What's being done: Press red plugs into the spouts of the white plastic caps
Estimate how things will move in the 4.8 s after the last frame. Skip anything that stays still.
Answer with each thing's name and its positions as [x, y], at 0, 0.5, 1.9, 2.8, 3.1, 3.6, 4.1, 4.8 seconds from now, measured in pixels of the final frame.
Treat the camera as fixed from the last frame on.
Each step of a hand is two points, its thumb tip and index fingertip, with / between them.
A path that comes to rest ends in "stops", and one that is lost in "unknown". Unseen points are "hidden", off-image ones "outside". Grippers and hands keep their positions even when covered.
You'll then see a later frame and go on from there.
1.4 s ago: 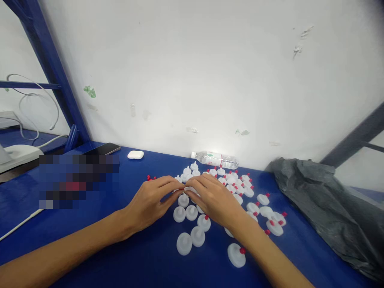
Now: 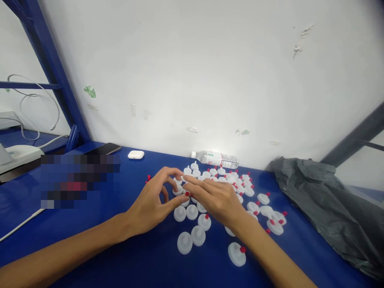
white plastic spout cap: [185, 184] [181, 195] [206, 187] hidden hidden hidden hidden hidden
white plastic spout cap: hidden [198, 186] [198, 186] [198, 186] [199, 187] [192, 190] [189, 188] [183, 196]
small red plug: hidden hidden hidden [174, 182] [177, 181] [182, 186] hidden hidden
left hand: [187, 195]/[184, 176] [181, 206]/[189, 200] [169, 180]/[173, 178] [174, 182]/[173, 182] [176, 182]/[177, 181] [180, 187]/[182, 185] [180, 190]/[187, 188] [182, 197]/[194, 192]
right hand: [196, 188]/[184, 187] [193, 197]/[182, 202] [204, 180]/[209, 184] [199, 185]/[198, 184] [198, 187]/[199, 184] [190, 192]/[186, 186] [196, 191]/[183, 188] [188, 205]/[181, 209]

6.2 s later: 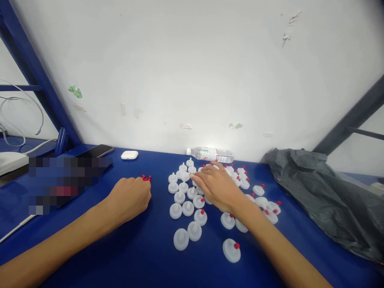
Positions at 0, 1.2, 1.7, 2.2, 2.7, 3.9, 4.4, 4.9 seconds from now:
white plastic spout cap: hidden [184, 188] [179, 185] [178, 185] [175, 197] hidden hidden hidden
small red plug: hidden hidden hidden [135, 218] hidden [139, 214] [163, 190] hidden
left hand: [145, 190]/[141, 198] [172, 185]/[173, 181] [172, 186]/[175, 184] [176, 183]/[181, 169] [176, 196]/[185, 199] [144, 212]/[128, 222] [165, 189]/[155, 201] [171, 190]/[170, 201]
right hand: [194, 177]/[197, 185] [184, 189]/[180, 188] [188, 190]/[179, 191] [188, 188]/[180, 196] [179, 196]/[175, 208] [189, 182]/[186, 176] [191, 181]/[195, 179] [193, 174]/[197, 175]

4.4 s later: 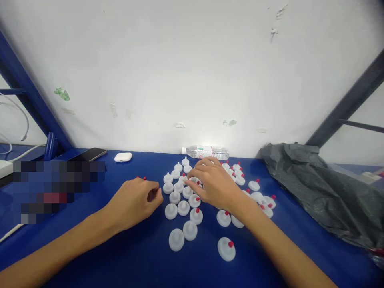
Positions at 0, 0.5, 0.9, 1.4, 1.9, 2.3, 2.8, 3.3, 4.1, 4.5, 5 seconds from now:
white plastic spout cap: hidden [188, 170] [183, 173] [181, 182] [175, 180] [174, 183] [168, 190] [162, 199] [164, 197] [164, 199] [173, 187]
small red plug: [156, 191] hidden hidden hidden [165, 187] [162, 189] [163, 198] [158, 215] [161, 213] hidden hidden
left hand: [159, 190]/[148, 203] [165, 191]/[165, 202] [166, 193]/[164, 206] [159, 190]/[160, 204] [164, 189]/[168, 193] [162, 190]/[168, 200] [164, 200]/[163, 190] [157, 219]/[161, 209] [159, 215]/[172, 193] [158, 216]/[172, 196] [162, 201]/[168, 191]
right hand: [185, 180]/[189, 179] [187, 173]/[191, 174] [182, 178]/[179, 170] [174, 187]/[179, 178] [186, 187]/[170, 184] [182, 186]/[170, 184] [178, 189]/[165, 188] [166, 207]/[160, 207] [168, 207]/[166, 206] [168, 209]/[166, 211] [178, 189]/[176, 188]

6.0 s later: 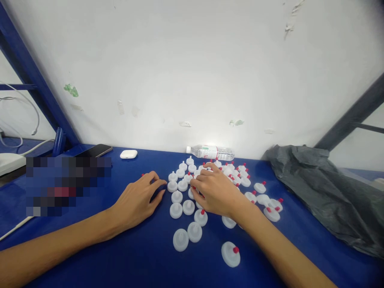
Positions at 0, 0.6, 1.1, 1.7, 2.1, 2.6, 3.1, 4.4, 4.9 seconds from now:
white plastic spout cap: [176, 210] [177, 207] [177, 206] [176, 203] [176, 200] [176, 194] [177, 192] [175, 199] [175, 199]
left hand: [162, 190]/[167, 185] [164, 191]/[168, 187] [163, 190]/[168, 181] [157, 187]/[158, 188] [150, 193]/[163, 191] [150, 192]/[168, 191] [156, 195]/[173, 194] [161, 207]/[174, 210] [161, 207]/[175, 212]
right hand: [192, 188]/[198, 192] [175, 212]/[175, 203] [175, 205]/[177, 202] [177, 201]/[177, 203] [174, 205]/[177, 202] [176, 196]/[178, 194] [181, 192]/[176, 190] [173, 204]/[176, 199] [174, 200]/[174, 200]

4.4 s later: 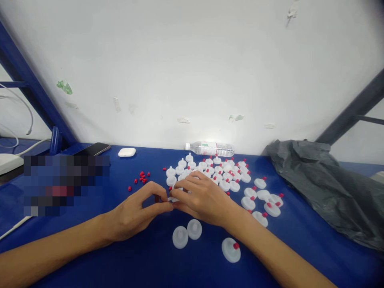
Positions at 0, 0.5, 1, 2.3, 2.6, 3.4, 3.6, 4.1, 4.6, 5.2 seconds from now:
white plastic spout cap: [174, 197] [174, 197] [175, 194] hidden hidden [190, 175] [194, 174] [198, 173] [197, 174] hidden
small red plug: [170, 189] [170, 189] hidden hidden hidden [185, 178] [188, 173] [190, 169] [191, 171] hidden
left hand: [159, 205]/[173, 208] [159, 205]/[174, 210] [160, 204]/[170, 206] [163, 211]/[179, 199] [163, 209]/[179, 199] [165, 198]/[177, 183] [165, 199]/[177, 186] [166, 201]/[177, 186] [164, 198]/[175, 191] [166, 194]/[172, 189]
right hand: [172, 201]/[175, 197] [173, 198]/[173, 198] [175, 195]/[172, 197] [169, 211]/[171, 208] [167, 210]/[171, 208] [192, 179]/[186, 176] [191, 174]/[191, 171] [195, 171]/[195, 172] [192, 172]/[194, 172] [193, 178]/[192, 177]

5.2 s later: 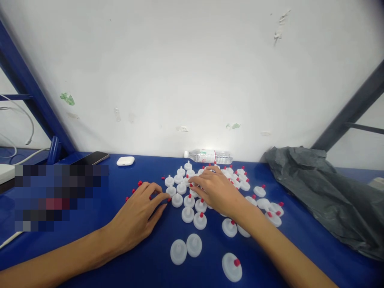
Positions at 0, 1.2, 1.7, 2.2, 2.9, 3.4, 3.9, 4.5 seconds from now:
white plastic spout cap: [188, 214] [184, 209] [183, 200] [181, 201] [175, 202] hidden hidden [190, 205]
small red plug: hidden [169, 206] [173, 206] [178, 207] [170, 210] hidden hidden [183, 200]
left hand: [165, 204]/[171, 199] [167, 208]/[171, 208] [163, 210]/[175, 203] [164, 213]/[178, 207] [164, 209]/[172, 209] [156, 238]/[159, 202] [157, 230]/[160, 209] [151, 189]/[156, 180]
right hand: [192, 187]/[191, 186] [180, 206]/[187, 206] [173, 208]/[180, 199] [164, 226]/[181, 204] [176, 200]/[174, 205] [165, 222]/[155, 229] [164, 225]/[160, 230] [178, 202]/[183, 203]

